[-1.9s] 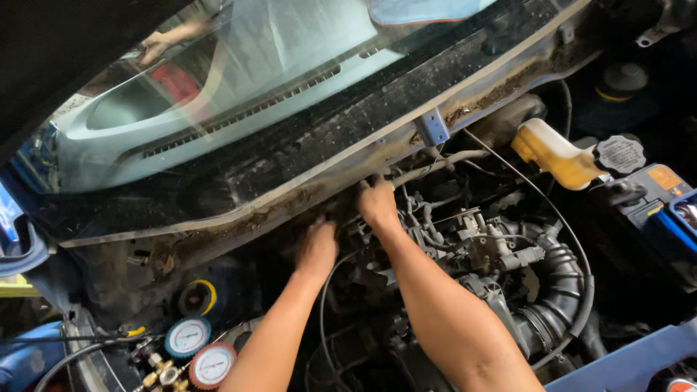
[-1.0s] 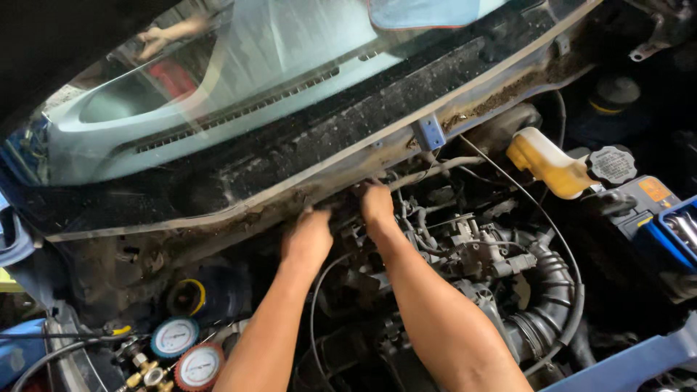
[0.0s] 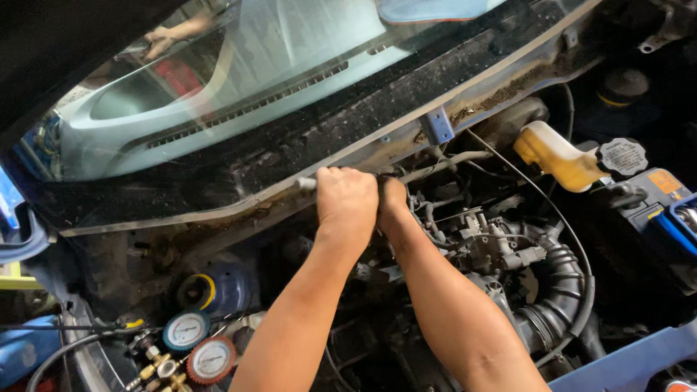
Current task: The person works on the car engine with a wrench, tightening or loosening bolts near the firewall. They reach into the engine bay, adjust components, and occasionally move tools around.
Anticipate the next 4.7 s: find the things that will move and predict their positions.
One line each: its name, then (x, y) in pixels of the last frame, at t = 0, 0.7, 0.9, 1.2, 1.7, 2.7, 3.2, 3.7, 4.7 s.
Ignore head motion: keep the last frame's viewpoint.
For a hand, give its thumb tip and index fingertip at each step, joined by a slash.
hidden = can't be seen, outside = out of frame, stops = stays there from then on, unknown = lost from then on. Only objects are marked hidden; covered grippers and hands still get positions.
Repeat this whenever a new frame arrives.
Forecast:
metal ratchet wrench: (338, 183) (344, 178) (345, 223) (324, 221) (338, 223) (334, 179) (340, 222) (340, 221) (321, 198)
left hand: (357, 191)/(355, 195) (359, 195)/(359, 198) (335, 225)/(338, 223) (334, 215)/(336, 219) (325, 223)/(328, 219) (359, 192)/(354, 194) (335, 221)/(333, 220) (332, 218)/(335, 213) (350, 205)/(348, 206)
right hand: (376, 177)/(365, 177) (377, 177)/(365, 179) (372, 181)/(379, 172) (375, 181)/(370, 182) (370, 177)/(374, 166) (372, 176)/(359, 178) (363, 179)/(364, 175) (362, 185)/(374, 171) (370, 178)/(361, 177)

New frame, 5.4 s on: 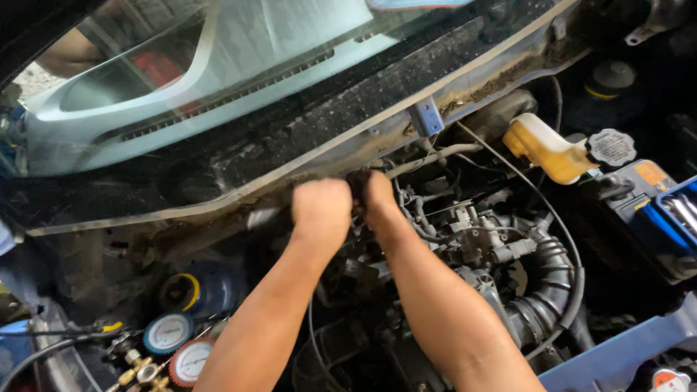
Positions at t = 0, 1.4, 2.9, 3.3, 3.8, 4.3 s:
metal ratchet wrench: (305, 207) (316, 185) (300, 218) (298, 184) (305, 182) (309, 177)
left hand: (337, 201)/(338, 203) (349, 192)/(349, 192) (362, 202)/(339, 193) (331, 182)/(310, 170) (332, 176)/(318, 156) (336, 177)/(322, 160)
right hand: (356, 172)/(351, 183) (359, 168)/(352, 175) (355, 174)/(357, 186) (362, 179)/(364, 167) (359, 183)/(364, 171) (361, 172)/(358, 172)

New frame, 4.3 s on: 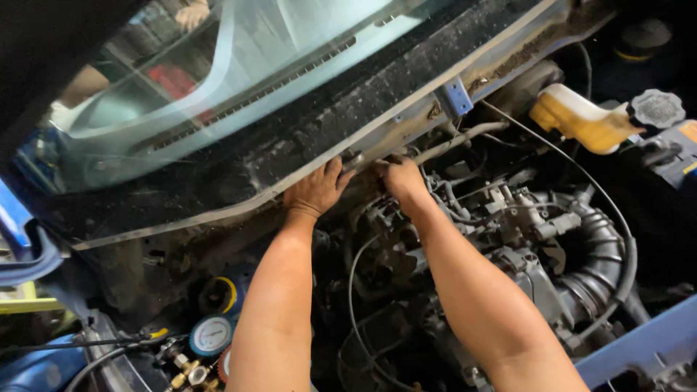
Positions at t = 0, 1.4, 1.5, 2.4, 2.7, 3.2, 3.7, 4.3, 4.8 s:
metal ratchet wrench: (325, 174) (331, 168) (331, 169) (332, 170) (334, 171) (323, 179) (328, 186) (311, 188) (308, 187)
left hand: (352, 171)/(336, 155) (353, 169)/(337, 155) (354, 170)/(336, 157) (353, 171)/(337, 157) (356, 170)/(340, 157) (340, 180)/(325, 169) (344, 185)/(329, 175) (337, 185)/(322, 161) (333, 188)/(317, 166)
right hand: (376, 164)/(373, 165) (377, 158)/(374, 157) (376, 159)/(376, 160) (375, 163)/(377, 164) (390, 171)/(390, 171) (484, 154)/(487, 158) outside (400, 208)/(404, 203) (355, 199)/(359, 201)

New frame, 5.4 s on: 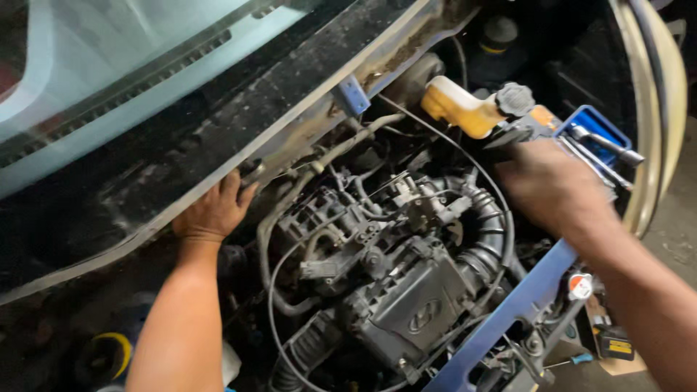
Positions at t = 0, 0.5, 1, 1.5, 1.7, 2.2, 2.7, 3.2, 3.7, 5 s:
metal ratchet wrench: (231, 188) (215, 186) (208, 155) outside outside (613, 367) (594, 272) (566, 248) stops
left hand: (255, 183)/(231, 160) (244, 183)/(220, 163) (244, 157)/(219, 147) outside outside (294, 198)/(259, 174) (309, 200)/(296, 208) (299, 199)/(293, 204) (280, 207)/(256, 196) (269, 206)/(243, 200)
right hand: (508, 171)/(515, 164) (575, 203)/(586, 201) unknown

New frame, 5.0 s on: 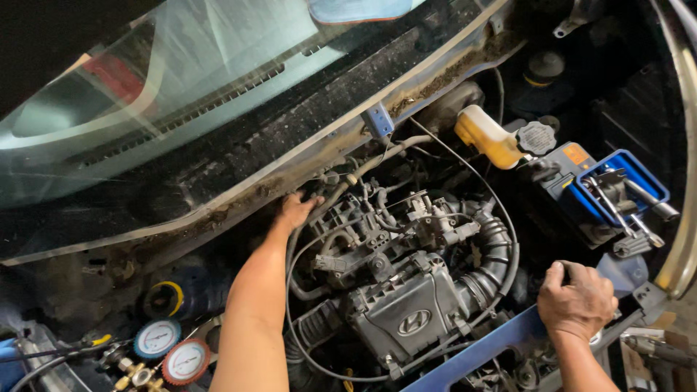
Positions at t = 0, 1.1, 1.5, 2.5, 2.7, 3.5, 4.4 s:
metal ratchet wrench: (577, 272) (581, 272) (580, 268) (581, 270) (579, 271) (381, 197) (357, 190)
left hand: (322, 200)/(302, 192) (319, 202)/(311, 191) (322, 198)/(306, 183) (321, 198)/(308, 186) (322, 198)/(310, 185) (329, 193)/(314, 180) (333, 190)/(334, 182)
right hand: (556, 266)/(559, 272) (565, 275)/(567, 278) (568, 274)/(568, 275) (563, 269)/(567, 272) (561, 269)/(565, 273) (387, 219)/(385, 208) (345, 193)/(348, 173)

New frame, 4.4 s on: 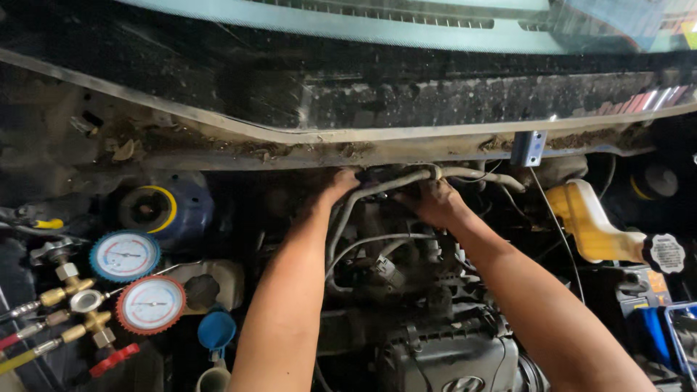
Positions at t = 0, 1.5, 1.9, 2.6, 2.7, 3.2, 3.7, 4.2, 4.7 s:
metal ratchet wrench: (412, 200) (406, 197) (402, 203) hidden hidden hidden (408, 197) (401, 192) (399, 192)
left hand: (362, 183)/(364, 174) (382, 213)/(376, 203) (394, 227)/(403, 218) (341, 191)/(349, 177) (347, 190)/(352, 176) (371, 183)/(362, 173) (373, 181)/(369, 182) (368, 178)/(363, 174) (355, 184)/(350, 168)
right hand: (399, 197)/(409, 177) (414, 201)/(405, 189) (415, 202)/(409, 192) (415, 195)/(414, 185) (417, 198)/(416, 184) (416, 196)/(417, 176) (400, 197)/(408, 180) stops

